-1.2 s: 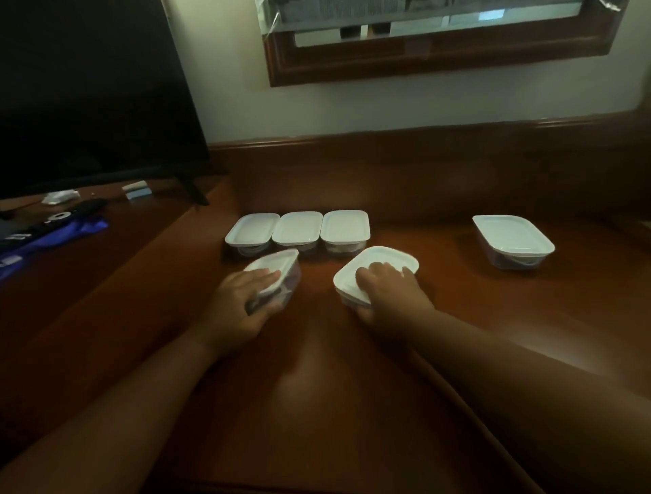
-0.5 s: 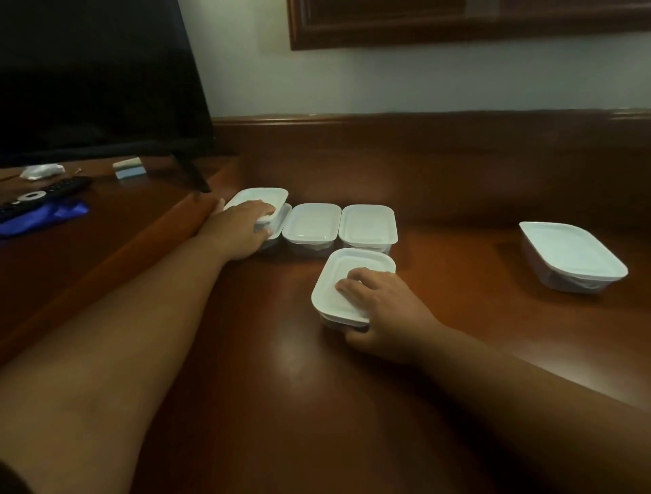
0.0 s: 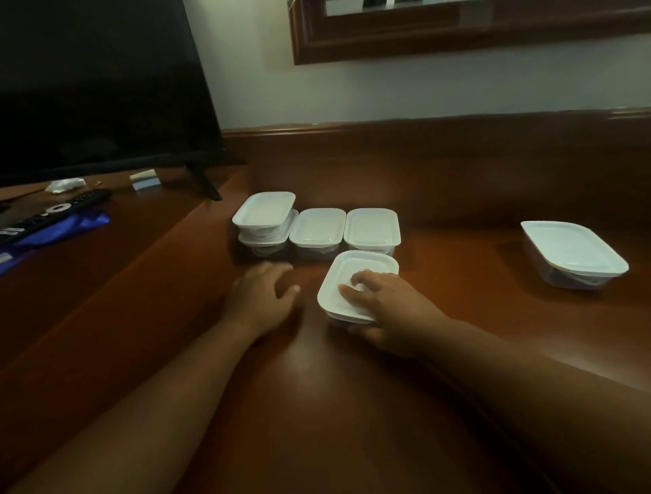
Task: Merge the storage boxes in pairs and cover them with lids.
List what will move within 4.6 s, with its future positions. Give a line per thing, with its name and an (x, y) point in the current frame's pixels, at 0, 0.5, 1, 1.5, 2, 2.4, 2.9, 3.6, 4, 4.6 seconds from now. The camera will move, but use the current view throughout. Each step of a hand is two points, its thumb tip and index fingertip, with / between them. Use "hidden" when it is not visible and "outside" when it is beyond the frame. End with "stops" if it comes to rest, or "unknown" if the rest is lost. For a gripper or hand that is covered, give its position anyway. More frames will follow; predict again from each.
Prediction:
clear storage box with white lid: (356, 288) (324, 216) (313, 215) stops
clear storage box with white lid: (573, 255) (573, 255) (573, 255) (573, 255) (507, 261) (452, 269) (390, 292) (381, 247) (373, 223) (372, 215)
left hand: (300, 284)/(291, 262) (309, 302)/(292, 273) (309, 301)/(292, 270) (308, 302)/(292, 273) (307, 302)/(294, 274) (308, 302)/(294, 274) (309, 301)/(293, 273) (309, 302)/(292, 272) (306, 263)/(295, 231) (335, 238)/(332, 213)
right hand: (348, 325)/(335, 281) (315, 235)/(307, 209) (309, 240)/(309, 200) (492, 276)/(509, 239) (487, 291)/(485, 262) (422, 299)/(446, 261) (389, 307)/(379, 279) (386, 296)/(379, 248) (371, 244)/(365, 214) (372, 233)/(367, 210)

